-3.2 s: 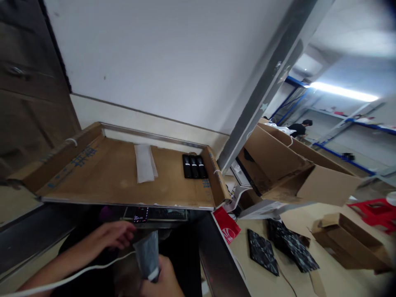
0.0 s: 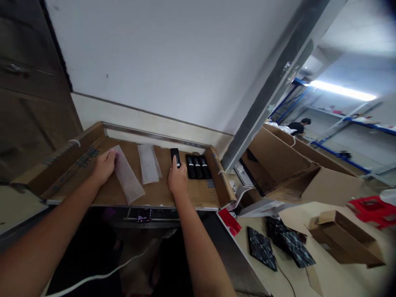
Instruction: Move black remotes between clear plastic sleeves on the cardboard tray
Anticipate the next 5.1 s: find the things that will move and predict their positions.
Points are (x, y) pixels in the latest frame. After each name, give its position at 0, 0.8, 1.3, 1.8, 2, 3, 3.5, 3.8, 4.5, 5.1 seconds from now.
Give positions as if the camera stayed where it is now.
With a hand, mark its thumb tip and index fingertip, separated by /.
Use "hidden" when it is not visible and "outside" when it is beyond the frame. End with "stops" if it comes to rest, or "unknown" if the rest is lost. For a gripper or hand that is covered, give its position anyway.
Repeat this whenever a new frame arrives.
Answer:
black remote with white label: (176, 160) (183, 162) (183, 162) (184, 166) stops
clear plastic sleeve: (127, 175) (128, 175) (128, 174) (130, 173) (143, 173) (143, 176) (134, 186) stops
left hand: (116, 151)/(119, 157) (115, 150)/(117, 158) (114, 151)/(118, 156) (117, 147)/(122, 154) (129, 147)/(134, 153) (119, 177)/(115, 170) (153, 198)/(157, 173) (158, 186)/(165, 176) (162, 186)/(164, 174) (162, 186)/(165, 176)
right hand: (174, 169)/(175, 157) (181, 166)/(180, 164) (175, 167)/(174, 166) (166, 166)/(164, 175) (165, 168)/(162, 176) (170, 173)/(172, 171) (165, 180)/(167, 178) (174, 174)/(172, 177) (173, 175)/(168, 174) (167, 177)/(164, 183)

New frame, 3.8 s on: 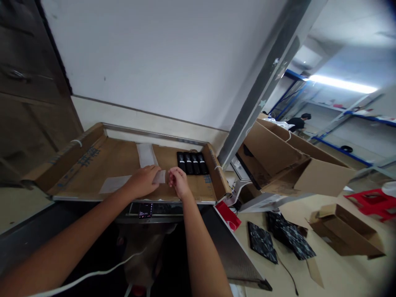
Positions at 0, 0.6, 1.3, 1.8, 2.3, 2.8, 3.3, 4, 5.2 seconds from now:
clear plastic sleeve: (132, 181) (133, 181) (133, 180) (127, 182) (112, 189) (128, 188) (146, 181) (136, 184) (118, 181)
left hand: (156, 182)/(163, 172) (160, 181)/(162, 170) (160, 182)/(163, 172) (155, 179)/(156, 175) (150, 183)/(146, 178) (149, 188)/(154, 180) (120, 186)/(124, 180) (141, 196)/(141, 169) (145, 178)/(148, 171)
right hand: (171, 169)/(169, 173) (170, 170)/(166, 170) (165, 173)/(162, 178) (169, 168)/(162, 176) (168, 170)/(164, 175) (158, 182)/(155, 188) (171, 177)/(168, 183) (161, 179)/(159, 185) (174, 170)/(181, 169)

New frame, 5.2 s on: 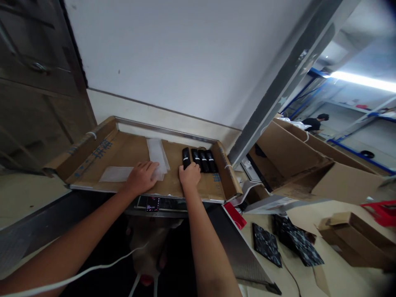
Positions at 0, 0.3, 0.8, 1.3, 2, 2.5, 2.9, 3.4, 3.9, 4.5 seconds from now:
black remote with white label: (186, 158) (186, 163) (183, 174) (179, 175) (167, 174) (170, 172) (171, 172) (164, 171) (153, 171) (155, 182)
clear plastic sleeve: (130, 174) (130, 174) (129, 173) (130, 173) (126, 172) (138, 159) (143, 160) (151, 164) (158, 173) (160, 188)
left hand: (155, 173)/(158, 166) (156, 173)/(158, 166) (162, 175)/(158, 167) (161, 177)/(159, 169) (165, 179)/(162, 169) (159, 167)/(158, 167) (161, 167)/(161, 168) (169, 171)/(169, 173) (178, 183)/(180, 185) (152, 178)/(157, 178)
right hand: (183, 167)/(189, 166) (193, 166)/(193, 169) (197, 170)/(198, 177) (193, 170)/(193, 176) (177, 170)/(175, 176) (178, 173)/(176, 173) (178, 174)/(176, 172) (178, 177)/(173, 176) (172, 182)/(169, 177) (171, 195)/(170, 189)

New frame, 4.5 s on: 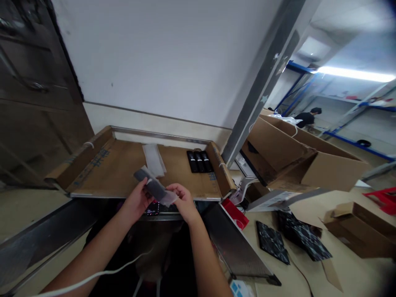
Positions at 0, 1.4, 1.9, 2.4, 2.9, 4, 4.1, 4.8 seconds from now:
black remote with white label: (150, 184) (145, 181) (137, 168) (122, 154) (117, 156) stops
clear plastic sleeve: (155, 188) (150, 188) (141, 176) (119, 158) (114, 161) stops
black remote with white label: (192, 161) (192, 161) (192, 161) (192, 161) (192, 160) (189, 160) (190, 159) (171, 177)
left hand: (148, 181)/(153, 181) (145, 175)/(149, 174) (138, 161)/(139, 163) (125, 163)/(124, 159) (148, 165)/(148, 161) (156, 174)/(154, 175) stops
right hand: (167, 195)/(166, 189) (168, 205)/(166, 209) (189, 191)/(183, 199) (190, 177)/(188, 181) (188, 173)/(192, 166) (187, 165)/(192, 164) (189, 164)/(193, 164) (183, 171)/(184, 177)

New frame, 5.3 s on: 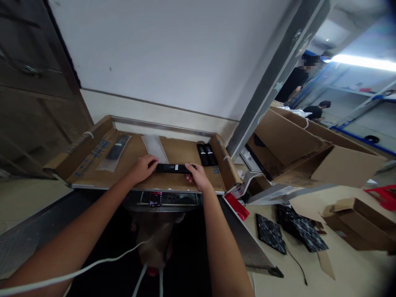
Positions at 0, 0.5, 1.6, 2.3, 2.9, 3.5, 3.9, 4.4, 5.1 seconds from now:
black remote with white label: (173, 168) (174, 164) (174, 164) (169, 164) (150, 180) (140, 190) (139, 194) stops
clear plastic sleeve: (154, 150) (152, 149) (149, 148) (144, 149) (127, 164) (129, 168) (128, 167) (124, 165) (117, 167)
left hand: (157, 162)/(158, 163) (155, 162)/(158, 160) (155, 161)/(159, 160) (155, 161)/(157, 160) (147, 183)/(150, 181) (141, 189)/(143, 186) (138, 191)/(142, 191) (137, 188)/(141, 190) (133, 198)/(138, 197)
right hand: (185, 164)/(185, 169) (186, 164)/(186, 167) (187, 163)/(187, 167) (175, 168)/(174, 167) (162, 186)/(159, 184) (144, 204)/(147, 200) (143, 206)/(144, 201) unknown

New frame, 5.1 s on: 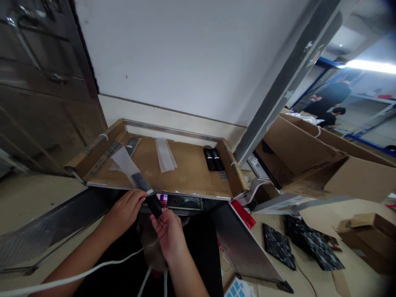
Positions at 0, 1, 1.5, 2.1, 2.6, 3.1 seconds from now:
black remote with white label: (148, 194) (148, 178) (146, 179) (147, 186) (146, 179) (130, 149)
clear plastic sleeve: (130, 168) (148, 179) (148, 183) (149, 195) (149, 189) (126, 154)
left hand: (143, 199)/(148, 198) (147, 198)/(151, 198) (148, 199)/(147, 200) (154, 193)/(154, 193) (153, 190)/(151, 186) (138, 156)/(132, 151)
right hand: (162, 207)/(163, 211) (146, 199)/(153, 195) (150, 200)/(150, 198) (158, 226)/(154, 225) (151, 228)/(148, 235) (173, 238)/(170, 240)

